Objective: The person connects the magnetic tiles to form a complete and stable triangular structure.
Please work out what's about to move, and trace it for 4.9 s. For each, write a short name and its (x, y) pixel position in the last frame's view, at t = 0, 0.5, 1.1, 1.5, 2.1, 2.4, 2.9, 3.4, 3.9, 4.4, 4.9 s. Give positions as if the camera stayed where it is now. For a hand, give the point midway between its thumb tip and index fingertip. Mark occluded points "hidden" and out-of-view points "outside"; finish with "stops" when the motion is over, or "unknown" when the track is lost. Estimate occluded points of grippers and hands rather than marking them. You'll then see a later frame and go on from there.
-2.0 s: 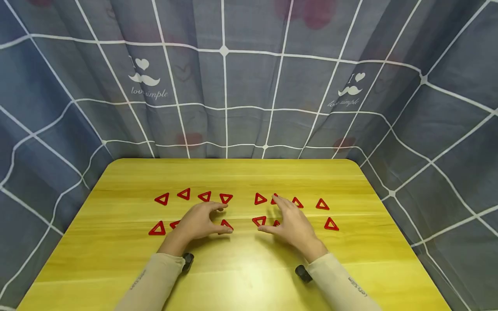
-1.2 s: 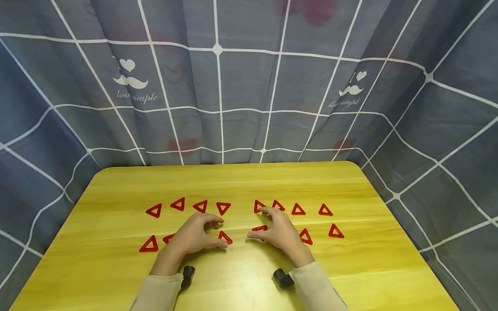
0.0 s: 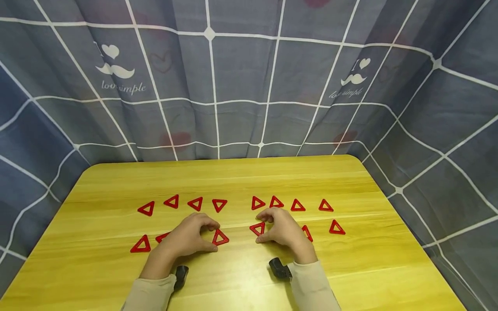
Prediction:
red triangular magnetic tile: (220, 238) (224, 239) (230, 239) stops
red triangular magnetic tile: (258, 229) (258, 229) (257, 227) (256, 225) (249, 228) (244, 230) (238, 233) stops
left hand: (216, 242) (222, 244) (228, 241) (229, 241) (229, 241) (229, 240) (229, 242) (226, 244) (194, 237) (189, 243) (190, 244)
right hand: (254, 233) (252, 234) (252, 233) (251, 232) (243, 234) (239, 236) (234, 239) stops

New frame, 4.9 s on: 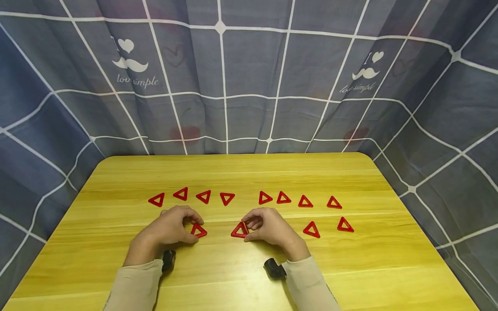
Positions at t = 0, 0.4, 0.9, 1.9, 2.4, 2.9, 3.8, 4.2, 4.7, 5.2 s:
red triangular magnetic tile: (198, 231) (206, 222) (222, 226) (233, 228) (234, 228) (234, 228) (234, 231) stops
left hand: (198, 235) (206, 228) (223, 230) (232, 231) (233, 231) (232, 230) (234, 234) stops
right hand: (240, 235) (240, 234) (240, 234) (238, 234) (237, 235) (237, 233) (256, 219) (269, 226) (279, 233) (278, 233)

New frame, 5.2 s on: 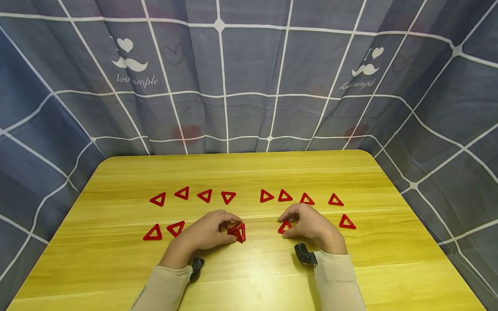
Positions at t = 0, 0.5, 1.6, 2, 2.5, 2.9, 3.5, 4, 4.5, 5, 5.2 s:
red triangular magnetic tile: (237, 233) (237, 233) (238, 234) (239, 234) (239, 233) (239, 233) (240, 232) (245, 223) (249, 216) (253, 212) (254, 211)
red triangular magnetic tile: (242, 231) (242, 231) (243, 231) (243, 231) (242, 231) (242, 231) (242, 229) (247, 220) (250, 214) (254, 209) (255, 208)
red triangular magnetic tile: (236, 230) (236, 230) (237, 230) (236, 230) (237, 231) (237, 230) (238, 229) (244, 221) (247, 215) (252, 210) (253, 209)
red triangular magnetic tile: (285, 227) (282, 223) (259, 227) (252, 227) (245, 228) (245, 229) (244, 228) (250, 220) (253, 214) (257, 209) (258, 208)
left hand: (237, 233) (237, 233) (237, 235) (237, 234) (237, 235) (238, 236) (238, 235) (227, 231) (195, 220) (179, 226) (178, 230)
right hand: (280, 231) (276, 229) (255, 229) (248, 230) (241, 232) (240, 233) (238, 233) (244, 222) (248, 216) (253, 210) (255, 209)

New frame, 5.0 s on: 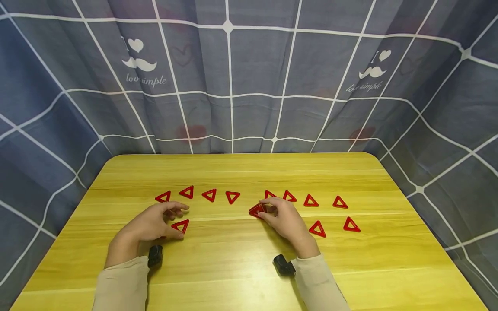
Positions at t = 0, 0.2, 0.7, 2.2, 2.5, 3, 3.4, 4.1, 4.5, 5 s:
red triangular magnetic tile: (181, 227) (181, 227) (182, 228) (222, 223) (229, 228) (239, 233) stops
red triangular magnetic tile: (317, 229) (317, 229) (317, 229) (317, 229) (317, 229) (317, 229) (317, 229) (315, 229) (307, 224) (291, 228)
left hand: (184, 224) (183, 228) (183, 229) (221, 227) (229, 232) (239, 237) stops
right hand: (257, 210) (259, 210) (260, 210) (268, 213) (278, 213) (298, 216) (310, 229) (310, 235) (303, 230) (287, 232)

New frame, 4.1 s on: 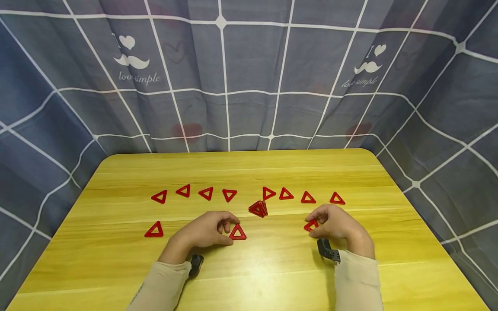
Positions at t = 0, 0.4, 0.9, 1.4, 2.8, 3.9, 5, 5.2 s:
red triangular magnetic tile: (311, 225) (304, 220) (288, 225) (274, 226) (247, 227) stops
left hand: (235, 235) (234, 235) (235, 235) (236, 236) (237, 235) (236, 234) (184, 205) (173, 201)
right hand: (307, 232) (299, 227) (284, 229) (270, 232) (244, 233) (240, 236) stops

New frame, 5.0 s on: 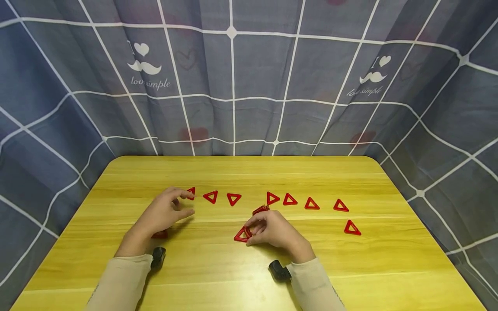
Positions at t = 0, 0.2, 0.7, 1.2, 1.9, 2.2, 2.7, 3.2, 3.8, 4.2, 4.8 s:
red triangular magnetic tile: (166, 199) (166, 199) (166, 199) (165, 198) (173, 198) (185, 197) (204, 205) (224, 216) (237, 230) stops
left hand: (190, 207) (180, 203) (166, 200) (165, 200) (173, 201) (183, 200) (204, 209) (224, 221) (235, 234) stops

